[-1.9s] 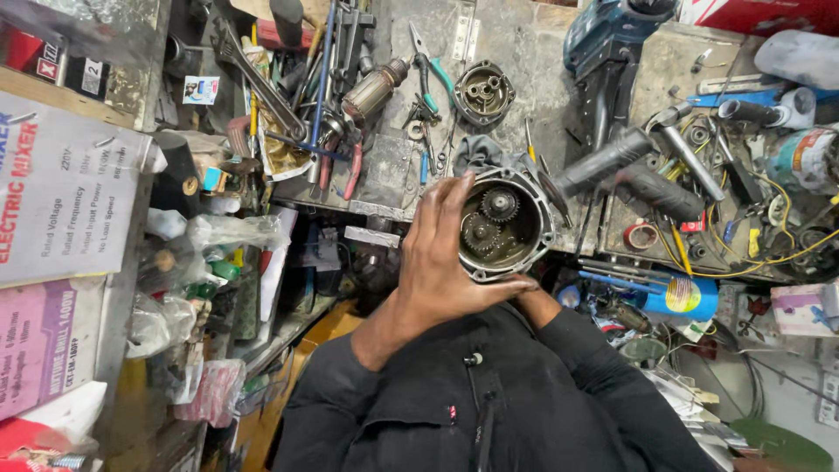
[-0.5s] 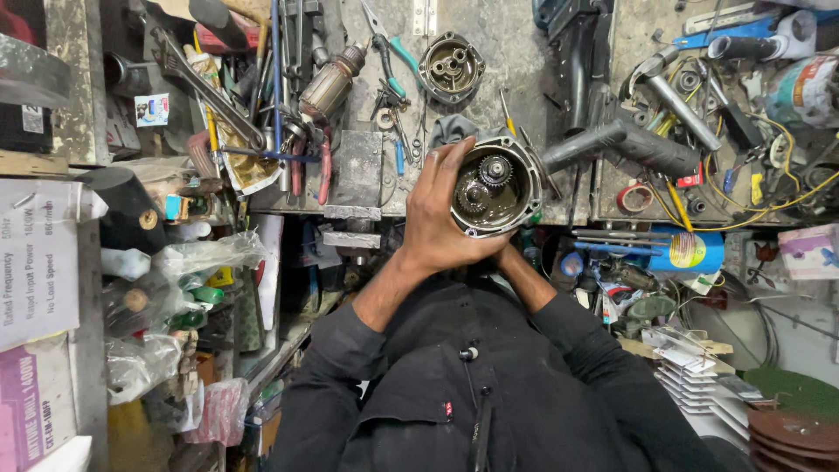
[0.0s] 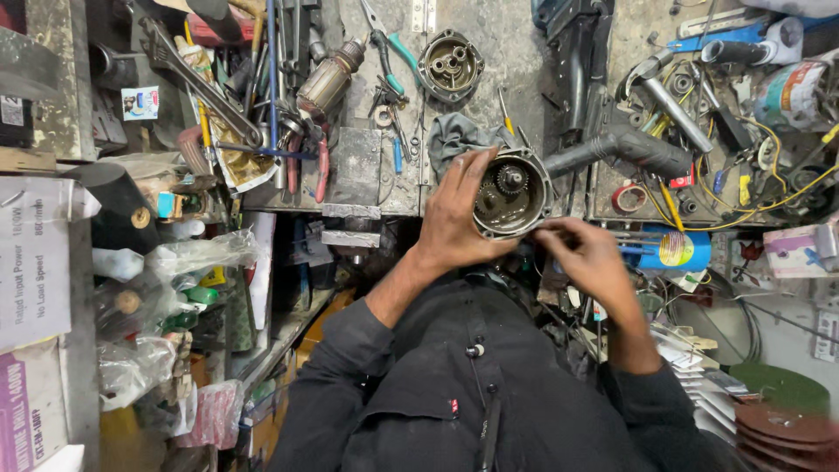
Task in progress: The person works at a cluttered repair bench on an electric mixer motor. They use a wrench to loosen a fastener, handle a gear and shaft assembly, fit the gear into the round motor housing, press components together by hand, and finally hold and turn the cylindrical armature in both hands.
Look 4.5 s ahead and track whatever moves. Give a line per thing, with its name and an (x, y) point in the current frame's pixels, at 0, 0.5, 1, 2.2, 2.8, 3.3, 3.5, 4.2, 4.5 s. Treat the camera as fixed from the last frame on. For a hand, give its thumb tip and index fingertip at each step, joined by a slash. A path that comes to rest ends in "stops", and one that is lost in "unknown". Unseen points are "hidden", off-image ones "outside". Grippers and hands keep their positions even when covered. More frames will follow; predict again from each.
round metal gear housing with side handle: (509, 193) (510, 195) (513, 194) (504, 198) (489, 172) (480, 170) (477, 172) (477, 172) (493, 188)
steel gear on a short shaft: (511, 178) (510, 181) (517, 177) (506, 185) (496, 161) (487, 162) (484, 163) (483, 163) (499, 177)
left hand: (513, 231)/(490, 146) (516, 231)/(491, 147) (525, 234)/(496, 143) (499, 218)/(479, 197) (487, 192)/(470, 165) (478, 191)/(461, 159) (476, 193)/(459, 158) (475, 189)/(458, 163) (483, 199)/(472, 177)
right hand: (541, 236)/(543, 227) (514, 191)/(513, 163) (523, 187)/(519, 163) (511, 194)/(515, 173) (506, 162)/(502, 146) (496, 159)/(495, 144) (492, 160)/(491, 147) (499, 180)/(488, 148) (508, 197)/(491, 169)

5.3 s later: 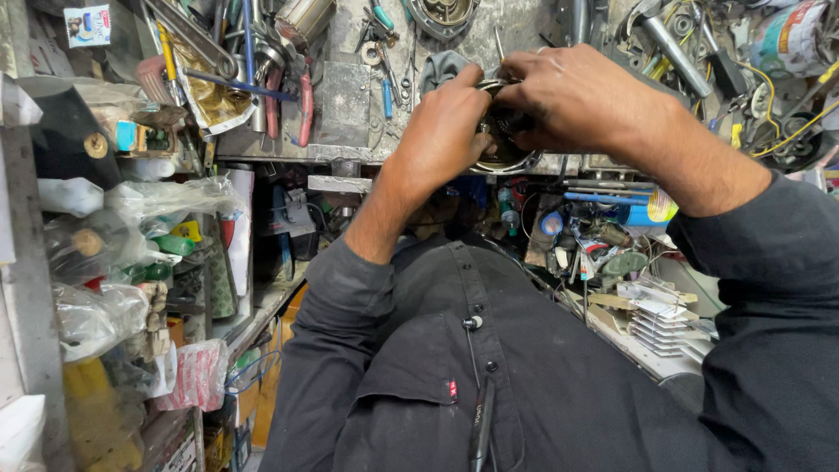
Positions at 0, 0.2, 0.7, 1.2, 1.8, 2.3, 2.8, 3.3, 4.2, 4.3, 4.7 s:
round metal gear housing with side handle: (501, 128) (501, 124) (493, 123) (474, 107) (484, 115) (502, 124) (509, 127) (496, 136) stops
grey metal gearbox cover: (442, 12) (442, 12) (442, 12) (442, 12) (442, 12) (442, 12) (442, 12) (442, 12) outside stops
steel gear on a short shaft: hidden hidden hidden hidden (487, 107) (508, 110) (515, 116) (503, 124) stops
left hand: (484, 141)/(475, 118) (483, 137)/(476, 112) (474, 139)/(470, 111) (460, 113)/(451, 86) (468, 128)/(460, 99) (523, 180)/(481, 57) (522, 166)/(485, 65) (514, 186)/(483, 74) (504, 189)/(478, 79) stops
right hand: (519, 140)/(506, 106) (520, 140)/(515, 109) (512, 140)/(501, 106) (490, 110)/(470, 85) (503, 127)/(479, 98) (518, 134)/(496, 93) (527, 133)/(501, 100) (509, 148)/(490, 103) (427, 54)/outside (429, 54)/outside (428, 45)/outside

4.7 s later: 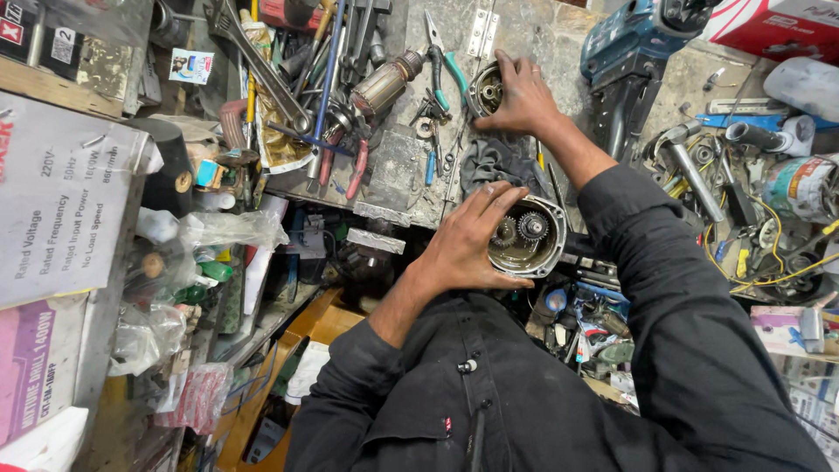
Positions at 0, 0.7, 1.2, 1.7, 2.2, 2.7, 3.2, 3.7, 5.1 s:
grey metal gearbox cover: (493, 92) (633, 193) (545, 227) (545, 232) (548, 233) (538, 230) (538, 235) (538, 240) (535, 233)
left hand: (527, 282)/(523, 186) (528, 276)/(524, 175) (534, 278)/(521, 165) (531, 274)/(529, 172) (527, 279)/(522, 166) stops
right hand: (474, 129)/(499, 41) (674, 180)/(627, 133) (579, 219)/(558, 175) (536, 283)/(564, 184) (540, 279)/(559, 177) (536, 276)/(545, 181) (535, 279)/(543, 182) (534, 285)/(545, 186) (527, 283)/(541, 183)

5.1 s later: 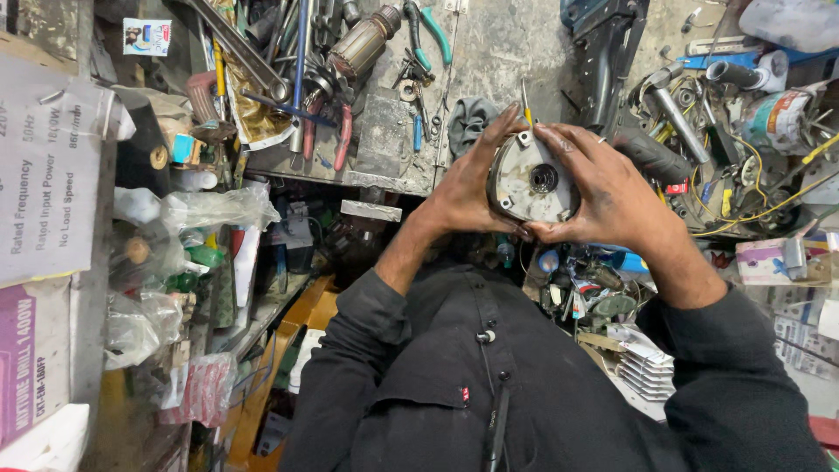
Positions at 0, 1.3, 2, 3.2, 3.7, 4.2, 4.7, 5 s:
round metal gear housing with side handle: (532, 186) (543, 177) (541, 178) (506, 176) (516, 178) (530, 164) stops
grey metal gearbox cover: (537, 178) (545, 168) (542, 169) (504, 170) (512, 173) (529, 158) stops
steel-shafted hammer: (676, 121) (676, 121) (676, 121) (676, 121) (679, 96) (678, 133) (566, 148) (575, 151)
left hand: (528, 234)/(514, 110) (536, 191)/(527, 114) (534, 202)/(524, 117) (499, 214)/(486, 122) (509, 219)/(492, 127) (528, 204)/(505, 113) (525, 203)/(505, 113) (522, 198)/(501, 110)
right hand: (531, 232)/(540, 126) (570, 185)/(582, 130) (562, 186)/(579, 125) (696, 91)/(712, 67) (669, 100)/(684, 86) (676, 165)/(674, 148) (583, 172)/(579, 137) (598, 181)/(596, 147)

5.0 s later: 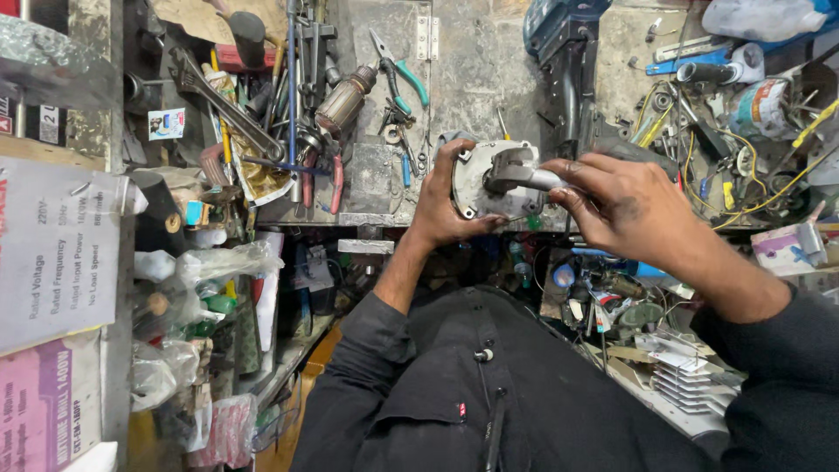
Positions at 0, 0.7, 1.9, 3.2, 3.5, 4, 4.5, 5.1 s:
round metal gear housing with side handle: (499, 185) (504, 192) (506, 196) (508, 199) (508, 199) (497, 195) stops
grey metal gearbox cover: (497, 180) (501, 188) (505, 191) (506, 195) (507, 194) (494, 190) stops
steel-shafted hammer: (527, 174) (559, 160) (533, 198) (557, 181) (520, 197) (645, 126) (677, 124) (647, 125)
left hand: (501, 221)/(470, 143) (505, 228)/(476, 148) (508, 232)/(480, 149) (509, 237)/(485, 155) (510, 236)/(482, 154) (495, 238)/(470, 150) (482, 242)/(467, 152) (494, 240)/(481, 144)
right hand: (560, 197)/(553, 167) (582, 189)/(583, 163) (567, 218)/(563, 190) (583, 205)/(579, 181) (550, 212)/(545, 186) (647, 159)/(644, 149) (666, 139)/(677, 114) (646, 137)/(652, 120)

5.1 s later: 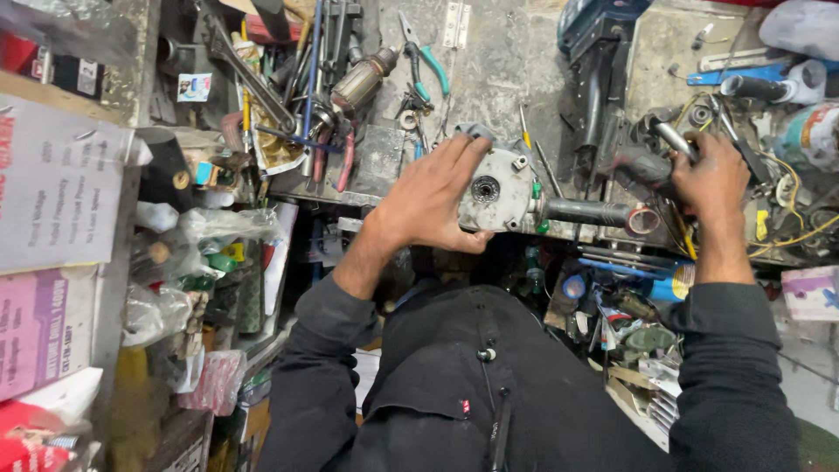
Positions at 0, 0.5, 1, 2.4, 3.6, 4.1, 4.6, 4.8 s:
round metal gear housing with side handle: (492, 194) (483, 182) (456, 169) (516, 268) (473, 136) (473, 131) (497, 145) (489, 146)
grey metal gearbox cover: (489, 189) (480, 175) (449, 149) (515, 269) (465, 125) (467, 120) (498, 135) (493, 135)
steel-shafted hammer: (674, 138) (687, 154) stops
left hand: (487, 237)/(485, 138) (486, 223)/(478, 118) (457, 191)/(438, 105) (488, 303)/(544, 213) (472, 168)/(466, 71) (475, 172)/(460, 71) (509, 132)/(472, 55) (433, 94)/(419, 64)
right hand: (676, 151)/(685, 133) (660, 211)/(665, 199) (483, 229)/(491, 202) (482, 249)/(494, 219) (490, 204)/(495, 199) (502, 195)/(533, 172) (479, 185)/(520, 88) (476, 186)/(521, 88)

